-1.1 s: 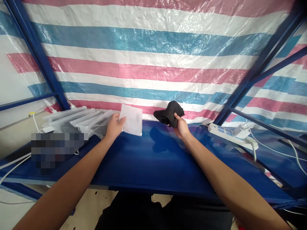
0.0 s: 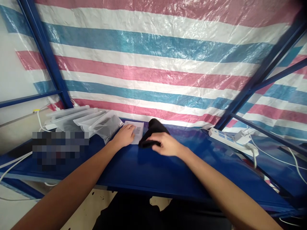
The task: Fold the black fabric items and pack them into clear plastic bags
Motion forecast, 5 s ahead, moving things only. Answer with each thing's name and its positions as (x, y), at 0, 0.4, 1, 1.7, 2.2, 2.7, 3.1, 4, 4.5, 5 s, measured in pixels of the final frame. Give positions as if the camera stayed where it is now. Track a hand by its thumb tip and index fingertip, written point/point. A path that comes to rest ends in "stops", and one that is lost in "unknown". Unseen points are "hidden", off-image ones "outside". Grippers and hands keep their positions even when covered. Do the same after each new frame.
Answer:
black fabric sleeve: (153, 133) (154, 170) (276, 160) (174, 148) (182, 147) (179, 161) (176, 154) stops
translucent plastic bag: (109, 127) (109, 127) (109, 127) (109, 127) (109, 127) (109, 127) (109, 127) (125, 115) (148, 126) (150, 127)
left hand: (133, 133)/(137, 128) (133, 133)/(137, 128) (134, 133)/(137, 129) (134, 133)/(138, 131) (134, 133)/(138, 132) (140, 135)/(139, 129) (145, 137)/(141, 129) (129, 116)/(130, 115) (137, 126)/(139, 125) (147, 131)/(146, 133)
right hand: (155, 146)/(148, 144) (162, 177)/(160, 170) (278, 122)/(264, 125) (176, 132)/(173, 133) (186, 155)/(194, 160) (164, 134)/(170, 132) (160, 130)/(162, 124) (160, 131)/(162, 119) (160, 130)/(156, 121) (150, 136)/(146, 131)

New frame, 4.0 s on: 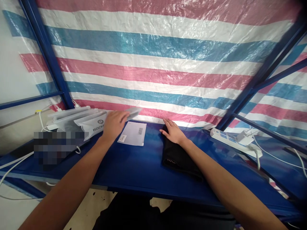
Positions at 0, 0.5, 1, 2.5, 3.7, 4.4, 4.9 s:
translucent plastic bag: (125, 116) (148, 126) (150, 127) (150, 124) (135, 115) (128, 132) (128, 131)
black fabric sleeve: hidden hidden hidden (148, 124) (163, 124) (178, 114) (174, 121)
left hand: (128, 116)/(130, 115) (137, 127)/(139, 125) (147, 132)/(146, 133) (149, 130)/(144, 113) (130, 115)/(124, 119) (132, 129)/(133, 123) (134, 130)/(134, 126)
right hand: (160, 131)/(162, 119) (161, 131)/(156, 121) (150, 136)/(145, 131) (158, 127)/(155, 126) (164, 126)/(163, 126) (180, 116)/(178, 112) (183, 124)/(175, 121)

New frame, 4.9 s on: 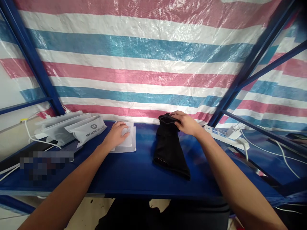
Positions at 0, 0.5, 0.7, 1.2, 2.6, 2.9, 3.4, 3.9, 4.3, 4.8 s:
black fabric sleeve: (167, 121) (164, 157) (168, 160) (170, 158) (171, 150) (173, 154) (188, 150) (191, 155) (196, 148) (196, 148)
translucent plastic bag with logo: (89, 130) (89, 130) (89, 130) (89, 130) (89, 130) (89, 130) (89, 130) (89, 130) (88, 127) (109, 115)
left hand: (129, 132)/(129, 129) (131, 133)/(130, 130) (135, 132)/(136, 131) (158, 152)/(162, 143) (163, 158)/(163, 153) (165, 189)/(175, 168) (203, 213)/(204, 175) (180, 185)/(188, 170) (106, 116)/(107, 114) (115, 113)/(118, 110)
right hand: (176, 124)/(168, 121) (177, 193)/(163, 170) (172, 148)/(165, 142) (169, 128)/(166, 130) (171, 122)/(173, 119) (155, 134)/(160, 128) (162, 127)/(166, 128) (173, 124)/(176, 124) (163, 124)/(169, 128) (154, 128)/(156, 127)

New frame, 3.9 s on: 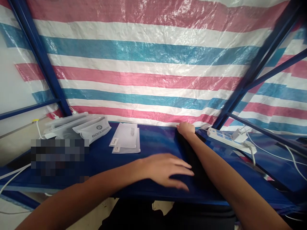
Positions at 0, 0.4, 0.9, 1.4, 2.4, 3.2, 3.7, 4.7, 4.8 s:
black fabric sleeve: (194, 157) (202, 151) stops
translucent plastic bag with logo: (94, 130) (94, 128) (114, 117) (146, 131) (145, 128) (145, 130) (144, 128) (145, 132) (145, 132)
left hand: (185, 187)/(192, 172) (110, 117)/(111, 115) (119, 115)/(122, 111) (145, 131)/(146, 131) (140, 130)/(144, 129) (141, 131)/(142, 129) (140, 128)/(140, 128) (143, 131)/(141, 128) (143, 131)/(140, 129)
right hand: (176, 125)/(179, 126) (166, 125)/(171, 130) (157, 130)/(159, 128) (150, 134)/(147, 131) (150, 133)/(147, 126) (153, 132)/(151, 127) (152, 132)/(151, 128) (146, 132)/(144, 132) (146, 132)/(144, 132)

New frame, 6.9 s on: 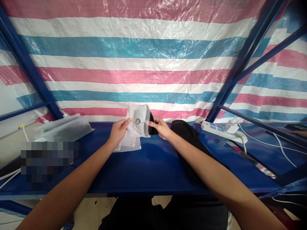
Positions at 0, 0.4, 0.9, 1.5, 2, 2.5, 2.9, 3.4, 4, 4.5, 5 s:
translucent plastic bag with logo: (138, 120) (130, 125) (128, 122) (132, 125) (131, 129) (130, 130) (125, 129) (126, 137) (126, 143) stops
black fabric with orange logo: (149, 123) (152, 127) (157, 116) (149, 143) (150, 144) (151, 144) (151, 141) (147, 141) (139, 124) (135, 121) (140, 126)
left hand: (130, 120)/(130, 126) (122, 117)/(120, 119) (119, 116)/(115, 114) (125, 117)/(124, 116) (122, 117)/(119, 117) (117, 115)/(118, 115) (122, 121)/(115, 116) (128, 135)/(122, 127) (138, 127)/(140, 124) (129, 121)/(133, 120) (134, 122)/(132, 118)
right hand: (146, 122)/(145, 120) (154, 123)/(152, 124) (161, 113)/(153, 115) (150, 139)/(143, 134) (152, 142)/(143, 136) (153, 142)/(144, 136) (152, 137)/(145, 133) (149, 135)/(146, 133) (147, 122)/(145, 118) (152, 117)/(153, 115) (150, 119)/(151, 117)

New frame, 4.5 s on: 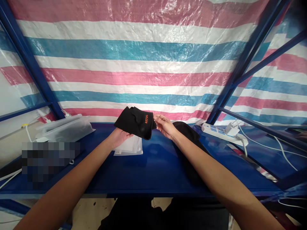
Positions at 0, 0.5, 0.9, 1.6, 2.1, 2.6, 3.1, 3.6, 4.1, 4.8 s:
translucent plastic bag with logo: (129, 144) (129, 144) (129, 144) (129, 144) (128, 137) (131, 140) stops
black fabric with orange logo: (136, 122) (141, 128) (146, 126) (191, 144) stops
translucent bag with black fabric: (73, 130) (73, 130) (73, 130) (73, 130) (73, 130) (73, 130) (72, 132) (90, 127) (122, 130) (128, 126)
left hand: (131, 122)/(134, 121) (135, 123)/(133, 119) (142, 133)/(137, 120) (191, 166)/(190, 169) (125, 129)/(123, 124) (132, 137)/(132, 133) (101, 121)/(100, 118) (105, 118)/(106, 116) (132, 132)/(135, 132) (115, 121)/(116, 122)
right hand: (153, 119)/(154, 117) (151, 121)/(152, 118) (161, 111)/(161, 108) (182, 117)/(185, 117) (145, 127)/(143, 125) (145, 132)/(137, 129) (144, 133)/(138, 128) (143, 132)/(139, 127) (133, 134)/(132, 131) (142, 122)/(144, 124)

